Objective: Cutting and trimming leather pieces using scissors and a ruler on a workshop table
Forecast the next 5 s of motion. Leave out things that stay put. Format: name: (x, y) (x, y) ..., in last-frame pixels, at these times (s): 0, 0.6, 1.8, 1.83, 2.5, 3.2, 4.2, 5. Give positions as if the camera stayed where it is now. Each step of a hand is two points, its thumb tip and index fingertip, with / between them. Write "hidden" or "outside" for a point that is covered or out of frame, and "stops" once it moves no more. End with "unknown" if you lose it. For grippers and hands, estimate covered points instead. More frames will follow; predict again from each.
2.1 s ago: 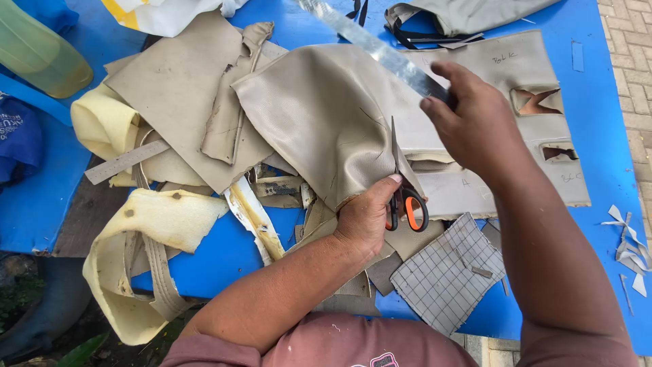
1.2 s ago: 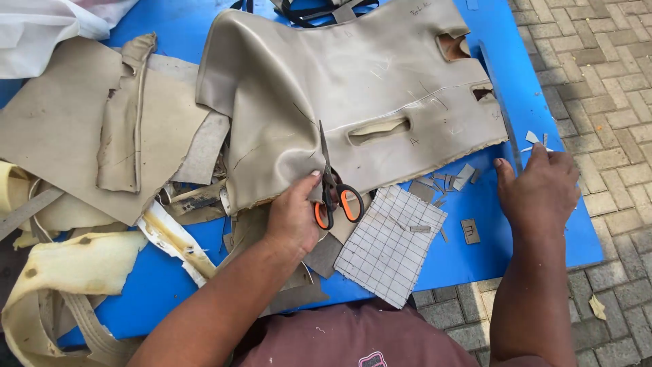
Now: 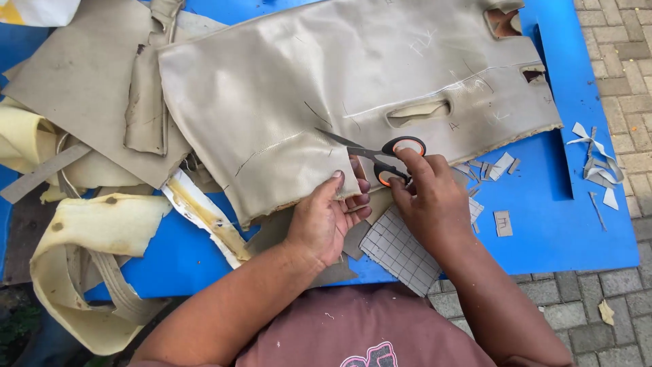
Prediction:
black and orange scissors: (379, 156) (384, 175) (346, 193) (346, 191) (344, 178) (342, 173) (331, 159) (326, 142)
large marked beige leather sheet with holes: (351, 97) (358, 102) (339, 110) (340, 108) (340, 111) (341, 114) (346, 111) (346, 105)
left hand: (339, 174)/(362, 179) (313, 173)/(318, 167) (332, 181)/(324, 170) (332, 182)/(325, 171) (339, 194)/(338, 187) (335, 196)/(336, 193) (337, 196)/(324, 173) (328, 202)/(323, 182)
right hand: (400, 177)/(401, 149) (400, 198)/(419, 177) (350, 206)/(355, 244) (349, 205)/(355, 244) (349, 186)/(353, 224) (349, 183)/(349, 221) (335, 163)/(345, 203) (326, 148)/(331, 188)

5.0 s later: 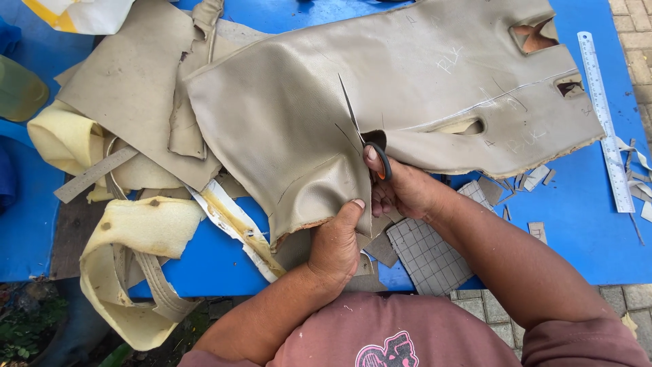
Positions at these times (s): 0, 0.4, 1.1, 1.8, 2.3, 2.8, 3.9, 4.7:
black and orange scissors: (365, 143) (362, 140) (371, 135) (396, 142) (406, 145) (419, 134) (403, 163) (408, 166)
large marked beige leather sheet with holes: (387, 107) (389, 104) (397, 102) (407, 106) (414, 99) (409, 102) (436, 93) (429, 101)
left hand: (365, 203)/(359, 182) (370, 203)/(357, 175) (401, 291)/(418, 264) (321, 98)/(267, 65) (333, 86)/(294, 51) (283, 97)/(249, 71) (387, 123)/(384, 113) (370, 120)/(367, 134)
right hand: (366, 149)/(366, 189) (360, 144)/(365, 181) (379, 148)/(349, 174) (398, 161)/(394, 165) (407, 161)/(408, 169) (395, 179)/(396, 187) (404, 187)/(402, 194) (404, 179)/(399, 190)

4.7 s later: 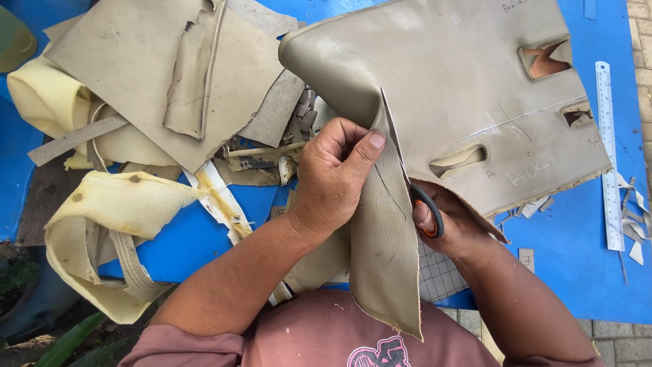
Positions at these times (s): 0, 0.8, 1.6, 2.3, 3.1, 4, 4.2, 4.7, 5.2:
black and orange scissors: (410, 181) (429, 173) (402, 189) (399, 184) (403, 182) (405, 171) (403, 173) (397, 181) (393, 179)
large marked beige leather sheet with holes: (443, 122) (447, 123) (435, 136) (435, 135) (432, 136) (434, 137) (431, 137) (446, 134) (443, 135)
left hand: (378, 133)/(373, 146) (328, 85)/(284, 25) (329, 127)/(320, 87) (337, 140)/(330, 87) (345, 152)/(339, 97) (320, 118)/(332, 96) (312, 133)/(305, 115) (356, 149)/(354, 137) (364, 152)/(362, 141)
right hand: (403, 195)/(396, 204) (453, 204)/(396, 177) (424, 214)/(376, 190) (419, 212)/(376, 190) (427, 215)/(373, 202) (421, 200)/(403, 199) (418, 202)/(402, 200) (408, 204)/(382, 200) (399, 199)/(372, 203)

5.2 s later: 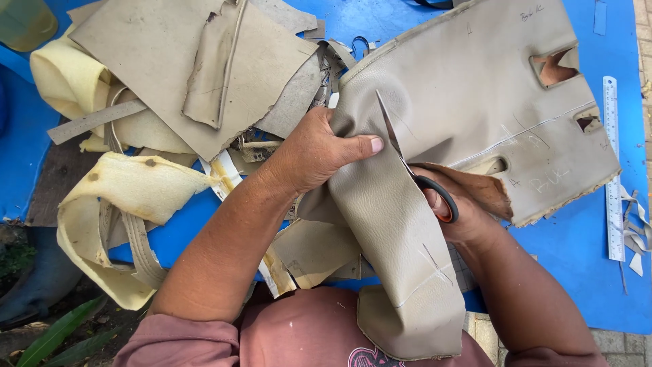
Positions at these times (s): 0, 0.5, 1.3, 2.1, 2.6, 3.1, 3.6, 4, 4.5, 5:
black and orange scissors: (410, 171) (407, 174) (399, 172) (402, 167) (400, 172) (403, 174) (396, 169) (396, 167) (401, 166) (396, 171)
large marked beige leather sheet with holes: (458, 133) (460, 135) (449, 132) (442, 130) (441, 130) (446, 129) (442, 130) (444, 134) (443, 133) (449, 133)
left hand: (380, 146)/(379, 135) (390, 157)/(389, 145) (354, 127)/(347, 123) (337, 96)/(324, 82) (304, 71)/(301, 52) (348, 117)/(342, 110) (350, 122)/(345, 116) (356, 132)/(354, 127) (348, 123)/(345, 117) (356, 134)/(354, 127)
right hand: (416, 190)/(387, 194) (408, 201)/(409, 209) (406, 185)/(393, 184) (414, 195)/(397, 187) (415, 191)/(385, 194) (417, 196)/(394, 181) (406, 206)/(390, 195) (392, 199)/(380, 189) (418, 199)/(404, 193) (397, 195)/(386, 193)

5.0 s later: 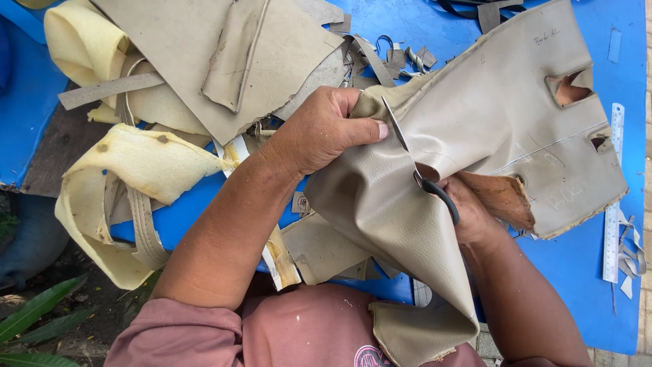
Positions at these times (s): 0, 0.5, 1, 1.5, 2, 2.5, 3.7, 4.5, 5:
black and orange scissors: (418, 175) (418, 173) (415, 168) (409, 172) (408, 170) (401, 163) (502, 164) outside (451, 208)
large marked beige leather sheet with holes: (474, 143) (481, 144) (482, 144) (491, 141) (492, 141) (492, 144) (523, 114) (530, 104) (475, 120)
plain beige leather offcut: hidden hidden hidden hidden hidden hidden (357, 153) (336, 131) (274, 141)
left hand: (386, 133)/(385, 127) (391, 153)/(391, 147) (385, 143)/(379, 146) (388, 152)/(387, 154) (386, 162)/(391, 163) (380, 160)/(383, 164) (270, 9)/(260, 14) (384, 210)/(397, 220) (326, 47)/(383, 22)
right hand: (417, 199)/(404, 196) (405, 187)/(400, 192) (414, 186)/(410, 186) (421, 197)/(416, 198) (432, 193)/(421, 193) (426, 199)/(419, 201) (493, 190)/(516, 177) (623, 147)/outside (417, 232)/(427, 202)

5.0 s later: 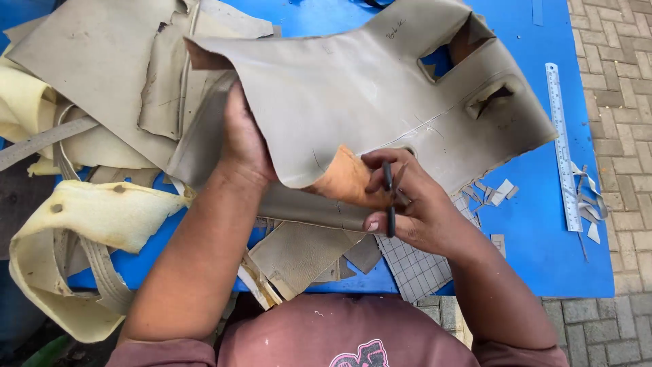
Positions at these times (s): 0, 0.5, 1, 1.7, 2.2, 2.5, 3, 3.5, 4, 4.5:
black and orange scissors: (392, 194) (358, 268) (424, 181) (468, 130) (451, 43) (471, 175) (388, 290) (374, 256) (379, 250) (376, 245)
large marked beige leather sheet with holes: (392, 107) (371, 118) (367, 116) (366, 106) (310, 116) (316, 115) (322, 135) stops
left hand: (236, 64)/(294, 30) (219, 49)/(242, 41) (246, 64)/(277, 53) (299, 107)/(309, 106) (339, 197)/(357, 198) (349, 196)/(363, 208) (360, 205)/(356, 226) (365, 212)/(357, 236) (370, 215)/(352, 242) (364, 213)/(358, 237)
right hand: (365, 223)/(370, 192) (357, 302)/(349, 273) (402, 216)/(391, 209) (453, 152)/(482, 142) (448, 61)/(460, 46) (454, 201)/(419, 214) (397, 312)/(372, 335) (370, 268)/(362, 299) (382, 262)/(366, 291) (377, 259)/(368, 291)

